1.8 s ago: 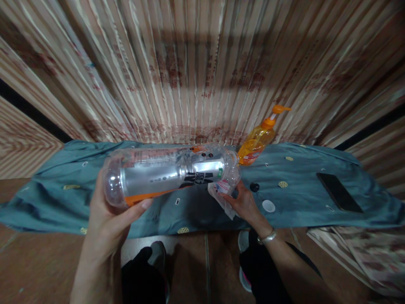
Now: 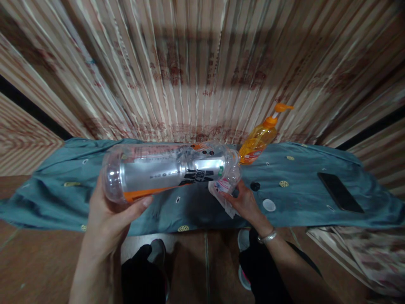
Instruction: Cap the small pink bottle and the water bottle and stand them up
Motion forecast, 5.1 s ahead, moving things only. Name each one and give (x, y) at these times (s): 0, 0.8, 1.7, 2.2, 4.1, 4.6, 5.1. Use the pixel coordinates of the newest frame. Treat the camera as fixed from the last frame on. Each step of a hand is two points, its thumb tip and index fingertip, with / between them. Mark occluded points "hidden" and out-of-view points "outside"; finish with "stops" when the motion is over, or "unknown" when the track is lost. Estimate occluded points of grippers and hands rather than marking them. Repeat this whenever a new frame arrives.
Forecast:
left hand: (155, 197)/(124, 155) (155, 195)/(131, 163) (156, 197)/(131, 163) (158, 198)/(128, 160) (156, 196)/(124, 156) (159, 198)/(118, 151) (158, 198)/(118, 152)

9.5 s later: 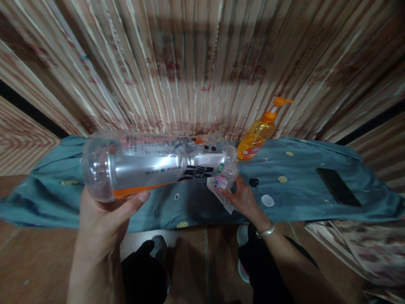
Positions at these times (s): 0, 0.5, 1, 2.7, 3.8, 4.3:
left hand: (155, 189)/(132, 160) (154, 190)/(123, 152) (153, 188)/(109, 143) (154, 192)/(132, 165) (156, 189)/(120, 146) (157, 188)/(112, 140)

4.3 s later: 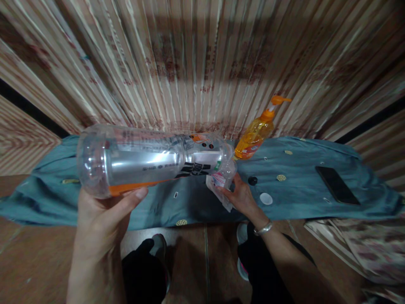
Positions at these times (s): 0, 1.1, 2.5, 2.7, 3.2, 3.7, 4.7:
left hand: (154, 185)/(111, 138) (156, 182)/(127, 145) (157, 182)/(134, 156) (157, 183)/(136, 161) (159, 182)/(134, 155) (158, 182)/(128, 147) (159, 180)/(131, 153)

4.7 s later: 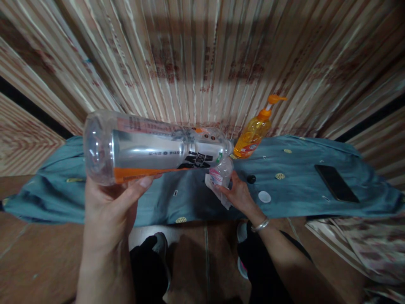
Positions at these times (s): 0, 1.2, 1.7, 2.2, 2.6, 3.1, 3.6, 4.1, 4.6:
left hand: (158, 175)/(132, 150) (156, 175)/(136, 166) (157, 173)/(134, 156) (158, 173)/(134, 154) (157, 171)/(124, 142) (156, 170)/(132, 151) (158, 171)/(130, 149) (156, 172)/(131, 156) (158, 172)/(128, 146)

